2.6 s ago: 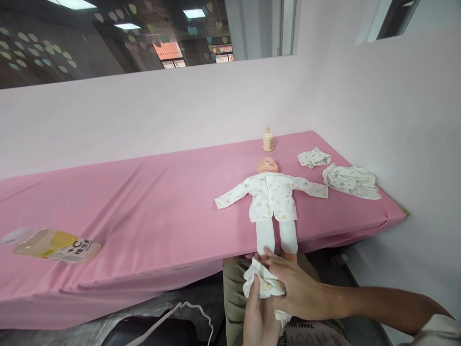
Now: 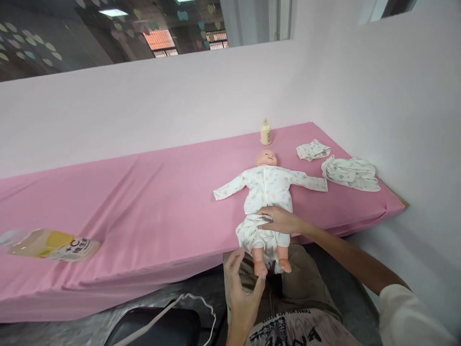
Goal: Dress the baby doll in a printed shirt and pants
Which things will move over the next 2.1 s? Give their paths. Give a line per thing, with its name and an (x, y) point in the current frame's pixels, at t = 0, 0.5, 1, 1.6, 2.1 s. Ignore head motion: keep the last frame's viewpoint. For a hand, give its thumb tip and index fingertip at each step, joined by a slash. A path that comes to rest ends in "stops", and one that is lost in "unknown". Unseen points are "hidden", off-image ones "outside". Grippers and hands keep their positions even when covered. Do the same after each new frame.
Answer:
white printed baby pants: (256, 235) (269, 239) (260, 244) (261, 238) (266, 246)
left hand: (258, 265)/(246, 249) (269, 234)/(267, 233) (264, 223)/(260, 227) (247, 221)/(243, 217) (248, 220)/(246, 213)
right hand: (258, 227)/(256, 222) (300, 231)/(299, 225) (274, 268)/(272, 271) (304, 286)/(297, 287) (270, 224)/(263, 218)

